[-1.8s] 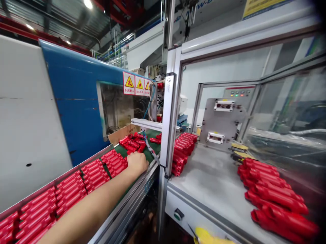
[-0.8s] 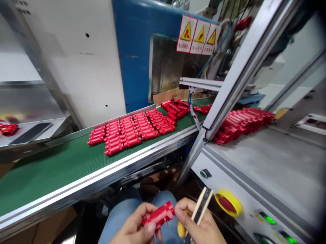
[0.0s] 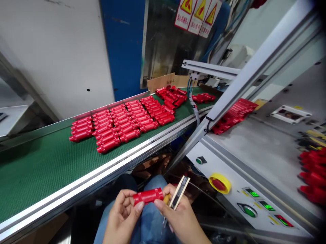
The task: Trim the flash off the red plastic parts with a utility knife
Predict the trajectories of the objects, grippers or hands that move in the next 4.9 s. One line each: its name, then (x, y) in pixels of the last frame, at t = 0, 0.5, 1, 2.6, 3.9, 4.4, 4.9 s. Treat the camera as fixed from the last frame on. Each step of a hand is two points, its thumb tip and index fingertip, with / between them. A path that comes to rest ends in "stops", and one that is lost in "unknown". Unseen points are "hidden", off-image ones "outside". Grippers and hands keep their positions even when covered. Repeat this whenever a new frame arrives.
red plastic part: (148, 197) (154, 193) (141, 207) (134, 224) (129, 237) (132, 225) (131, 227)
cream utility knife: (176, 198) (184, 199) (170, 209) (175, 241) (163, 243) outside outside
left hand: (143, 198)/(137, 196) (145, 188)/(144, 194) (133, 207)/(130, 205) (144, 222)/(146, 216) (128, 219)/(138, 225) (130, 229)/(129, 215) (126, 226)/(131, 213)
right hand: (155, 199)/(162, 203) (169, 186)/(166, 200) (152, 203)/(155, 211) (148, 231)/(148, 236) (145, 238)/(141, 231) (145, 239)/(143, 230) outside/(140, 234)

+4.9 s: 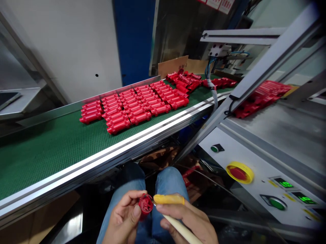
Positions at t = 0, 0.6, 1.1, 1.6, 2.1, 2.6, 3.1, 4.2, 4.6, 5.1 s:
red plastic part: (145, 206) (144, 206) (144, 213) (146, 206) (140, 225) (140, 226) (141, 223) (148, 214) (147, 216) (143, 212)
cream utility knife: (179, 228) (182, 226) (170, 236) (179, 234) (187, 231) (183, 232) (178, 233) (172, 212) (183, 209) outside
left hand: (141, 204)/(144, 193) (138, 205)/(143, 194) (143, 204)/(148, 199) (142, 199)/(147, 194) (137, 194)/(148, 215) (137, 196)/(147, 216) (136, 198)/(147, 210) (147, 211)/(154, 204) (146, 210)/(153, 201) (150, 211)/(155, 200)
right hand: (160, 225)/(157, 212) (160, 223)/(158, 210) (165, 229)/(157, 229) unknown

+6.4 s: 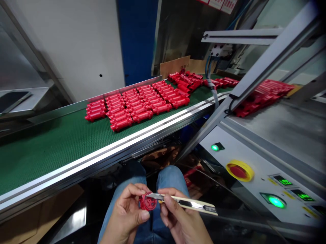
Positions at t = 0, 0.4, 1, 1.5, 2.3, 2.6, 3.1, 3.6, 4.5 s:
red plastic part: (147, 202) (147, 202) (147, 203) (148, 203) (140, 208) (141, 211) (141, 211) (139, 210) (143, 214)
cream utility knife: (186, 203) (188, 206) (181, 226) (182, 226) (205, 220) (202, 220) (199, 218) (183, 200) (190, 235)
left hand: (148, 213)/(142, 196) (148, 213)/(143, 196) (147, 212)/(145, 195) (147, 212)/(145, 195) (140, 190)/(146, 207) (142, 190)/(146, 209) (141, 191)/(146, 209) (139, 185)/(148, 207) (144, 192)/(149, 213)
right hand: (166, 194)/(159, 193) (166, 203)/(160, 198) (160, 222)/(157, 208) (160, 220)/(158, 209) (165, 224)/(161, 216) (164, 224)/(160, 217) (164, 226)/(160, 216) (166, 196)/(159, 200) (160, 217)/(151, 216)

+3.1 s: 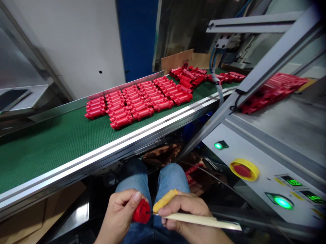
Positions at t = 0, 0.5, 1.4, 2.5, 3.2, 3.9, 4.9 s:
red plastic part: (141, 211) (139, 209) (143, 214) (142, 212) (141, 191) (141, 195) (142, 195)
cream utility knife: (201, 220) (184, 200) (191, 237) (173, 203) (180, 232) (188, 231) (189, 232)
left hand: (141, 190)/(146, 208) (139, 184)/(148, 207) (145, 191)/(149, 212) (143, 195)/(148, 192) (139, 183)/(137, 173) (138, 184)/(138, 175) (138, 185)/(138, 175)
right hand: (165, 227)/(160, 217) (166, 196)/(160, 200) (160, 218)/(151, 216) (150, 207)/(156, 224) (164, 229)/(156, 216) (169, 222)/(167, 218) (162, 228)/(157, 217)

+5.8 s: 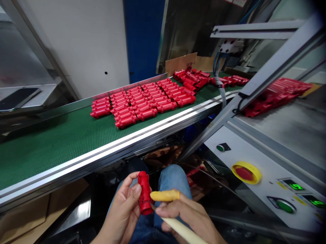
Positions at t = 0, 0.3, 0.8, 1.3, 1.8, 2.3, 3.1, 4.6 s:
red plastic part: (145, 193) (145, 194) (148, 203) (150, 201) (146, 194) (141, 191) (139, 193) (142, 190)
cream utility knife: (181, 229) (199, 219) (178, 239) (180, 237) (208, 223) (196, 224) (180, 225) (176, 230)
left hand: (142, 183)/(142, 174) (143, 182)/(144, 174) (149, 186)/(159, 183) (150, 185)/(159, 184) (144, 179)/(151, 175) (141, 191)/(135, 187) (142, 193)/(134, 190) (142, 185)/(135, 181)
right hand: (164, 226)/(160, 219) (174, 203)/(171, 195) (160, 242)/(154, 233) (159, 238)/(156, 234) (181, 218)/(178, 209) unknown

